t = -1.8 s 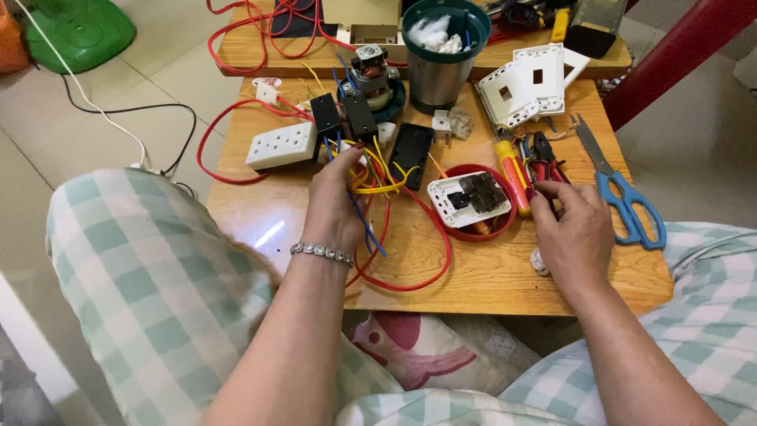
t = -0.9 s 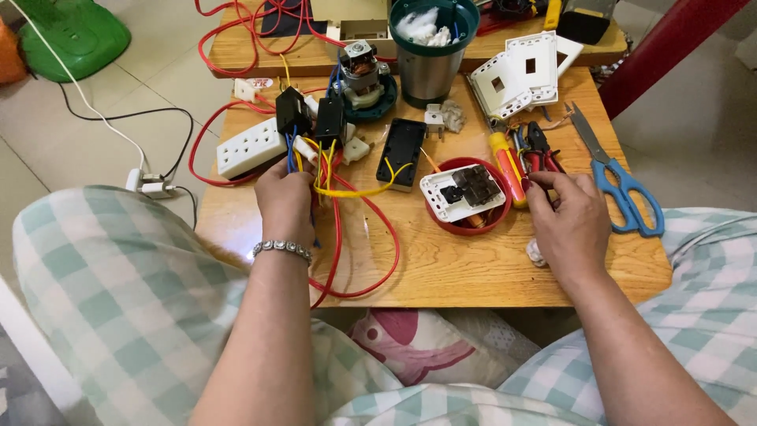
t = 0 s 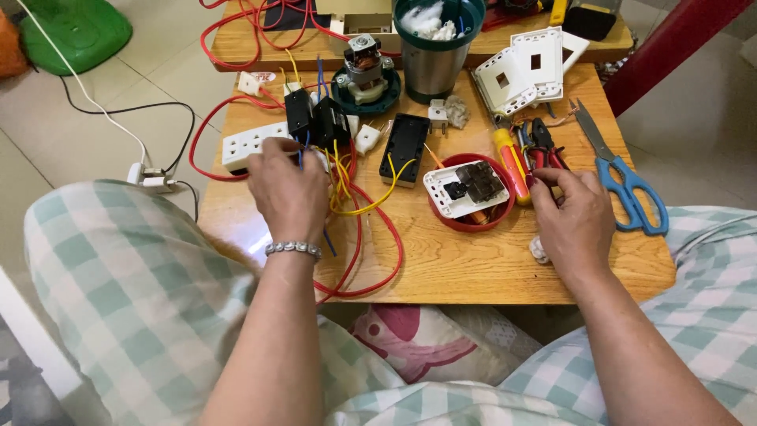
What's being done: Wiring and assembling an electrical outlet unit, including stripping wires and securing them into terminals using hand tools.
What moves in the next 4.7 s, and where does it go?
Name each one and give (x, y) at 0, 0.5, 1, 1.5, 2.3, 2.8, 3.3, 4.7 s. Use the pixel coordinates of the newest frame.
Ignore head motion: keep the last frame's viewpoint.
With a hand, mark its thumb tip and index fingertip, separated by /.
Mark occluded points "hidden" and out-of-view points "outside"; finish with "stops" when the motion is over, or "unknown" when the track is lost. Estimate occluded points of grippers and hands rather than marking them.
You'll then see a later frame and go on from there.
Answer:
pair of black capacitors with blue and yellow leads: (316, 118) (306, 106) (286, 117) (236, 72) (257, 50) (301, 104) (301, 115) (295, 115)
long looped yellow wire: (355, 207) (355, 207) (355, 207) (355, 207) (355, 207) (355, 207) (355, 207) (360, 159)
left hand: (307, 157)/(296, 148) (297, 146)/(306, 157) (306, 178)/(297, 181) (255, 141)/(253, 144) (261, 128)/(266, 128) (307, 163)/(304, 163) (320, 167)/(291, 170) (350, 172)/(350, 159)

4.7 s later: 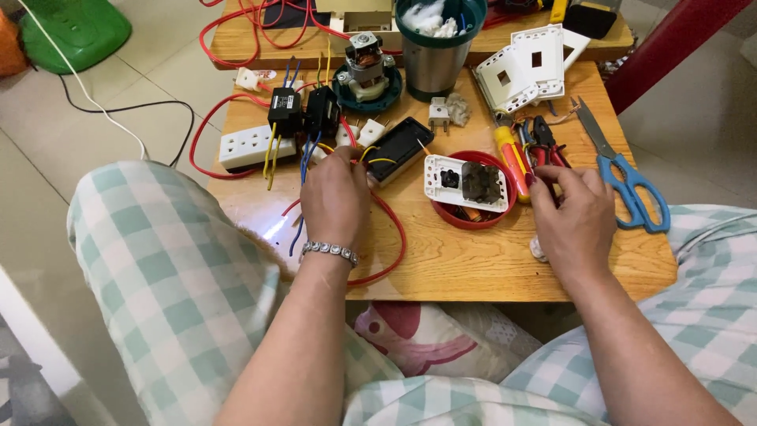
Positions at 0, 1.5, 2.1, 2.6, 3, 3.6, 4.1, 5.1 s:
black rectangular plastic cover: (396, 148) (411, 158) stops
long looped yellow wire: (365, 155) (339, 201) stops
left hand: (355, 168)/(355, 155) (417, 175)/(427, 166) (378, 166)/(361, 152) (395, 164)/(392, 142) (389, 180)/(382, 162) (390, 185)/(385, 169) (394, 172)/(398, 155) (368, 180)/(367, 171)
right hand: (537, 182)/(539, 175) (466, 204)/(486, 149) (464, 197)/(482, 152) (463, 196)/(480, 155) (463, 197)/(478, 157) (464, 199)/(477, 157) (465, 197)/(478, 155) (470, 194)/(480, 154)

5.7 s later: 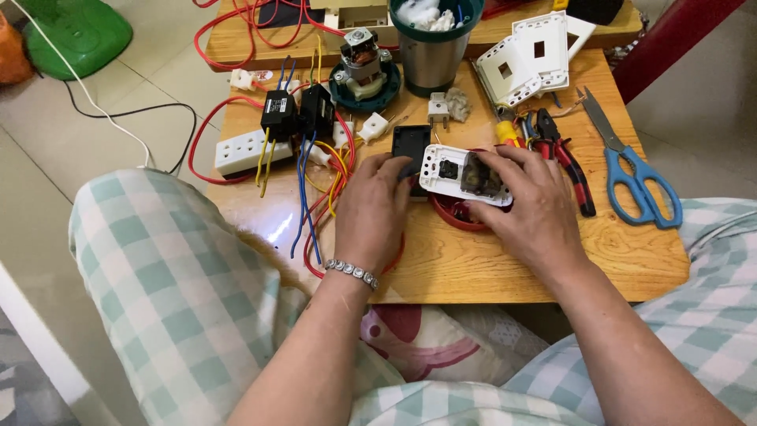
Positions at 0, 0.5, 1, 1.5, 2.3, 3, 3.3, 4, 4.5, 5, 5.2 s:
white outlet plate with dark socket module: (465, 175) (476, 163) (473, 162) (468, 167) (456, 172) stops
black rectangular plastic cover: (410, 155) (401, 152) (390, 157) stops
short bent yellow wire: hidden hidden hidden hidden (543, 113) (498, 144) (523, 126) (554, 152) (567, 162) stops
short thin red wire: hidden hidden hidden hidden (541, 130) (482, 169) (466, 157) (476, 210) (446, 252) stops
left hand: (406, 184)/(409, 161) (390, 180)/(391, 159) (443, 183)/(449, 154) (440, 184)/(445, 158) (439, 176)/(446, 155) (481, 201)/(480, 175) (463, 181)/(471, 181) (482, 241)/(479, 239) (487, 271)/(468, 273) (479, 252)/(466, 262) (476, 254)/(466, 261)
right hand: (468, 209)/(481, 153) (489, 195)/(506, 139) (507, 197)/(501, 135) (547, 145)/(544, 139) (579, 117)/(571, 116) (535, 153)/(526, 146) (553, 139)/(555, 127) (582, 155)/(578, 148) (616, 161)/(624, 143) (562, 169)/(561, 154) (547, 162)/(553, 157)

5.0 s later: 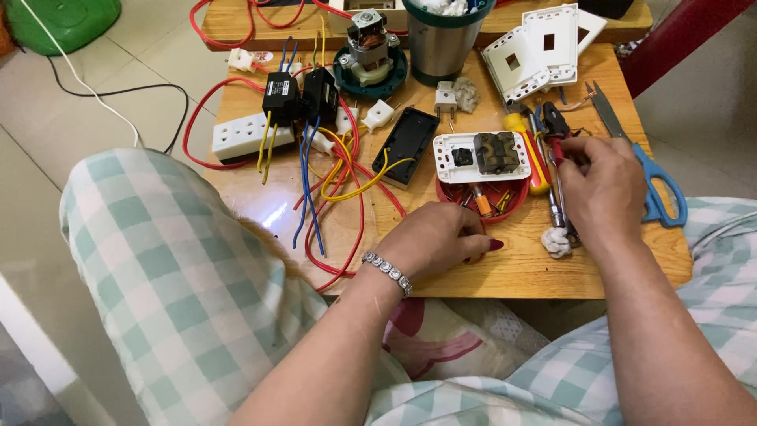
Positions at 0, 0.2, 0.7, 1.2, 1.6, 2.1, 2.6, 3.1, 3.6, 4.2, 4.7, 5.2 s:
short yellow-green wire: hidden hidden hidden hidden (540, 125) (475, 185) (469, 186) (460, 184) (457, 178) (471, 168) (482, 160) (509, 154)
left hand: (486, 245)/(472, 255) (483, 247)/(472, 254) (485, 210)/(461, 231) (480, 209)/(462, 228) (467, 191)/(461, 206) (464, 178)/(469, 158) (461, 169)/(468, 161) (444, 160)/(452, 162) (443, 159)/(450, 163) (437, 143)/(458, 160) (447, 165)/(447, 176) (434, 192)/(447, 206)
right hand: (570, 164)/(570, 149) (556, 157)/(561, 152) (546, 137)/(537, 139) (556, 147)/(559, 130) (565, 145)/(578, 115) (490, 204)/(494, 183) (465, 202)/(455, 211) (460, 207)/(447, 209) (469, 200)/(456, 203) (478, 194)/(468, 192) (492, 182)/(479, 184) (511, 169)/(500, 174)

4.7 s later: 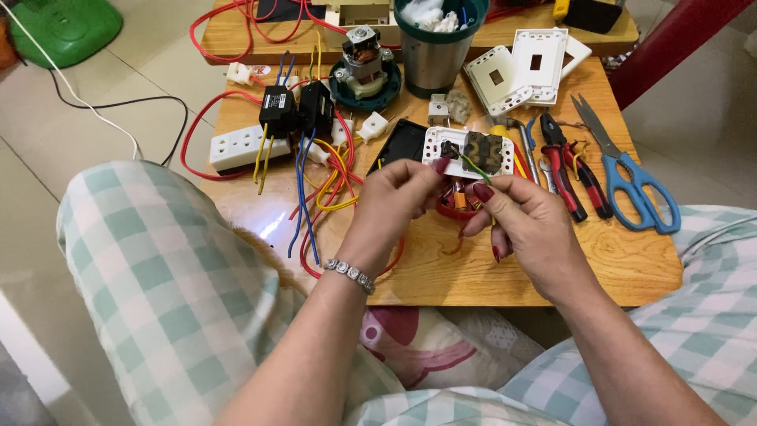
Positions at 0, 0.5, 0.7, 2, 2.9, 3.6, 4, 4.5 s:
short yellow-green wire: (474, 167) (500, 161) (501, 159) (501, 166) (442, 192) (448, 181) (437, 186) (447, 181)
left hand: (439, 172)/(440, 183) (428, 199)/(441, 212) (424, 195)/(443, 207) (443, 189)/(452, 194) (433, 170)/(432, 165) (434, 161)/(437, 162) (426, 167)/(430, 169) (433, 163)/(436, 162)
right hand: (484, 189)/(471, 191) (503, 175)/(492, 180) (504, 175)/(493, 181) (502, 174)/(490, 185) (446, 207)/(433, 213) (455, 198)/(446, 204) (452, 203)/(434, 208) (464, 195)/(449, 189)

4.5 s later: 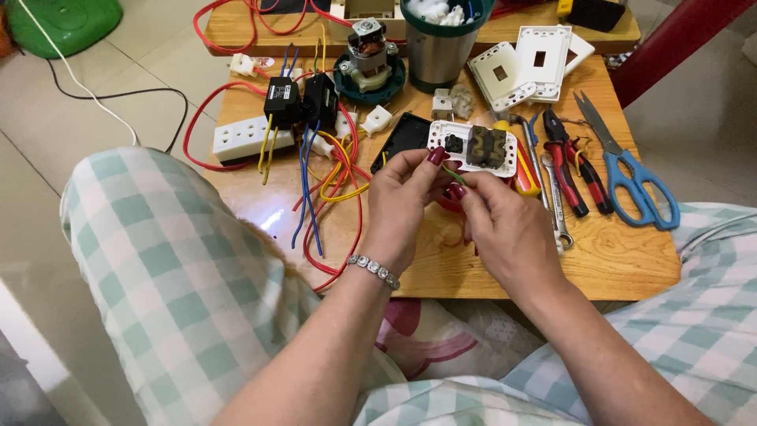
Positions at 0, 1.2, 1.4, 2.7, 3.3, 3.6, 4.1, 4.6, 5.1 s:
short yellow-green wire: (453, 175) (453, 173) (457, 176) (449, 188) (439, 170) (442, 173) (439, 179) (443, 172) (438, 177)
left hand: (439, 157)/(442, 156) (452, 164)/(447, 151) (450, 166)/(444, 152) (441, 154)/(438, 152) (417, 145)/(431, 147) (432, 148)/(431, 142) (423, 147)/(426, 151) (429, 149)/(430, 154) (425, 149)/(433, 157)
right hand: (470, 189)/(455, 183) (466, 194)/(461, 206) (465, 195)/(458, 211) (459, 207)/(459, 202) (454, 200)/(450, 220) (456, 195)/(455, 221) (445, 206)/(448, 212) (461, 194)/(449, 213) (454, 197)/(447, 214)

